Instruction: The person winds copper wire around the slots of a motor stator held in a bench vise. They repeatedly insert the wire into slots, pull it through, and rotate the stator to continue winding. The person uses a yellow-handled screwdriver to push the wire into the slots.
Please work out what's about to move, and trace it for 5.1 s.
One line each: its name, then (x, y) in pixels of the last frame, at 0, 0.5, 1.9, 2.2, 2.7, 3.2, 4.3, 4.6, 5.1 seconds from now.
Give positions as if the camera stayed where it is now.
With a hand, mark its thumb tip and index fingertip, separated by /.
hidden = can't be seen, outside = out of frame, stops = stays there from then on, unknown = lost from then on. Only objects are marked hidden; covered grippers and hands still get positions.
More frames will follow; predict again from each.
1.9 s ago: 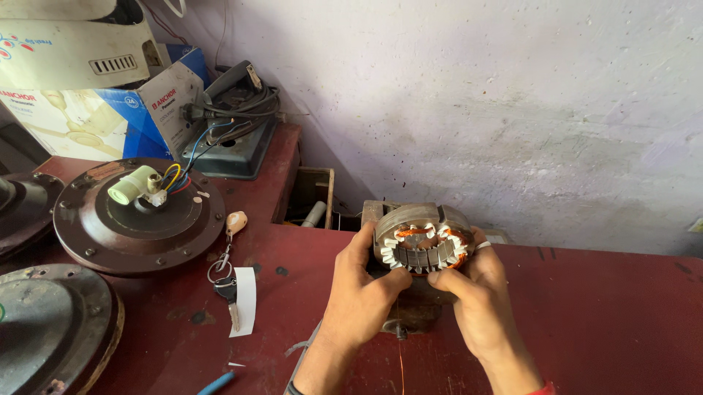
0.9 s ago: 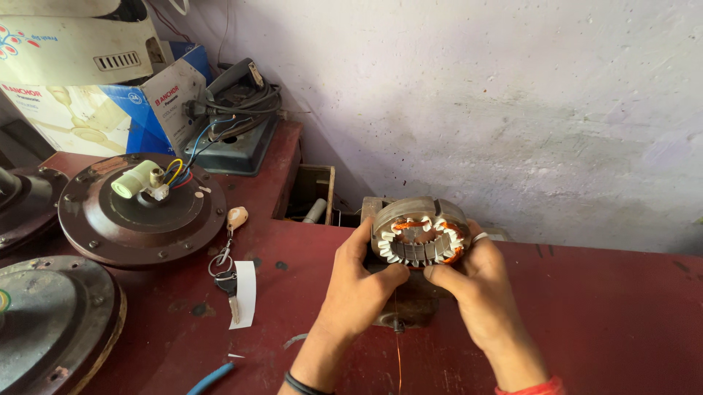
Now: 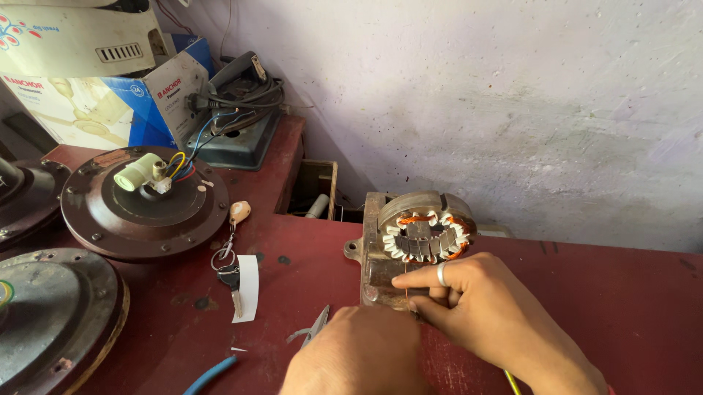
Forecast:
thin copper wire: (406, 292) (405, 346) (431, 237) (430, 250) (409, 260) (414, 260) (402, 273) (404, 275) (399, 308)
left hand: (428, 380)/(395, 358) (402, 290)/(389, 299) (426, 224)/(428, 228) (423, 254)/(415, 274) (402, 271)/(392, 294) (405, 267)/(387, 292) (398, 302)/(380, 319) (411, 301)/(372, 310) (413, 261)/(400, 219)
right hand: (413, 305)/(400, 280) (412, 288)/(409, 296) (457, 240)/(427, 223) (434, 264)/(425, 233) (422, 272)/(418, 238) (420, 268)/(415, 233) (432, 268)/(416, 234) (436, 264)/(417, 233) (435, 262)/(428, 237)

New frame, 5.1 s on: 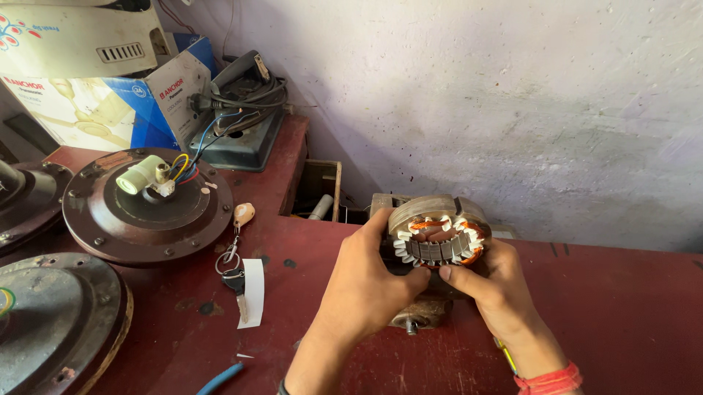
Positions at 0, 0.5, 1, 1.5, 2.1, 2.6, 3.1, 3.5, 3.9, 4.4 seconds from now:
thin copper wire: (409, 319) (404, 357) (406, 358) (399, 359) (402, 358) (405, 359) (408, 362) (411, 335) (401, 354) (379, 358)
left hand: (423, 272)/(409, 226) (423, 269)/(418, 225) (420, 270)/(420, 228) (416, 269)/(417, 227) (417, 265)/(418, 232) (421, 270)/(422, 220) (431, 270)/(426, 233) (436, 273)/(428, 227) (437, 274)/(430, 227) (437, 275)/(422, 222)
right hand: (444, 270)/(436, 243) (450, 269)/(439, 243) (448, 268)/(437, 241) (445, 270)/(432, 251) (446, 270)/(428, 245) (476, 266)/(450, 231) (447, 352)/(431, 337) (408, 384)/(424, 381) (418, 375)/(426, 373) (442, 342)/(442, 339)

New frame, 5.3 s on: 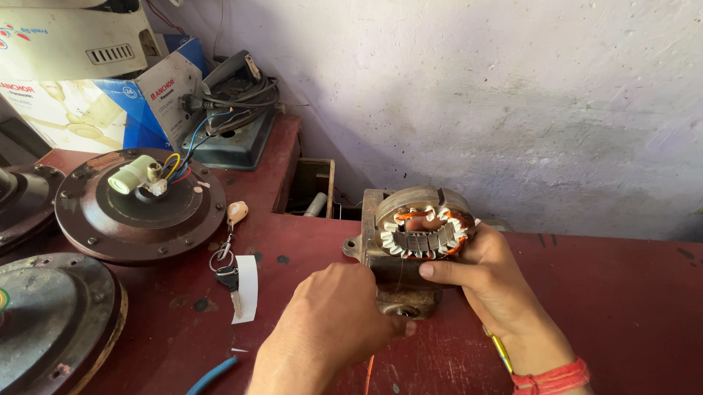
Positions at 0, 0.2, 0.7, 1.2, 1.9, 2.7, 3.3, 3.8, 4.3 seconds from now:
thin copper wire: (371, 364) (400, 280) (411, 278) (408, 273) (421, 256) (431, 243) (414, 263) (417, 257) (410, 253)
left hand: (405, 336)/(367, 319) (389, 342)/(372, 331) (400, 335)/(378, 334) (398, 356)/(389, 345) (415, 253)/(417, 294) (427, 250)/(436, 287) (412, 277)/(410, 319) (406, 262)/(407, 310) (401, 260)/(399, 310)
right hand: (422, 273)/(415, 230) (419, 272)/(414, 230) (450, 288)/(439, 263) (412, 286)/(408, 278) (460, 251)/(461, 213) (442, 252)/(430, 231) (425, 258)/(420, 225) (427, 262)/(419, 227) (421, 262)/(417, 230)

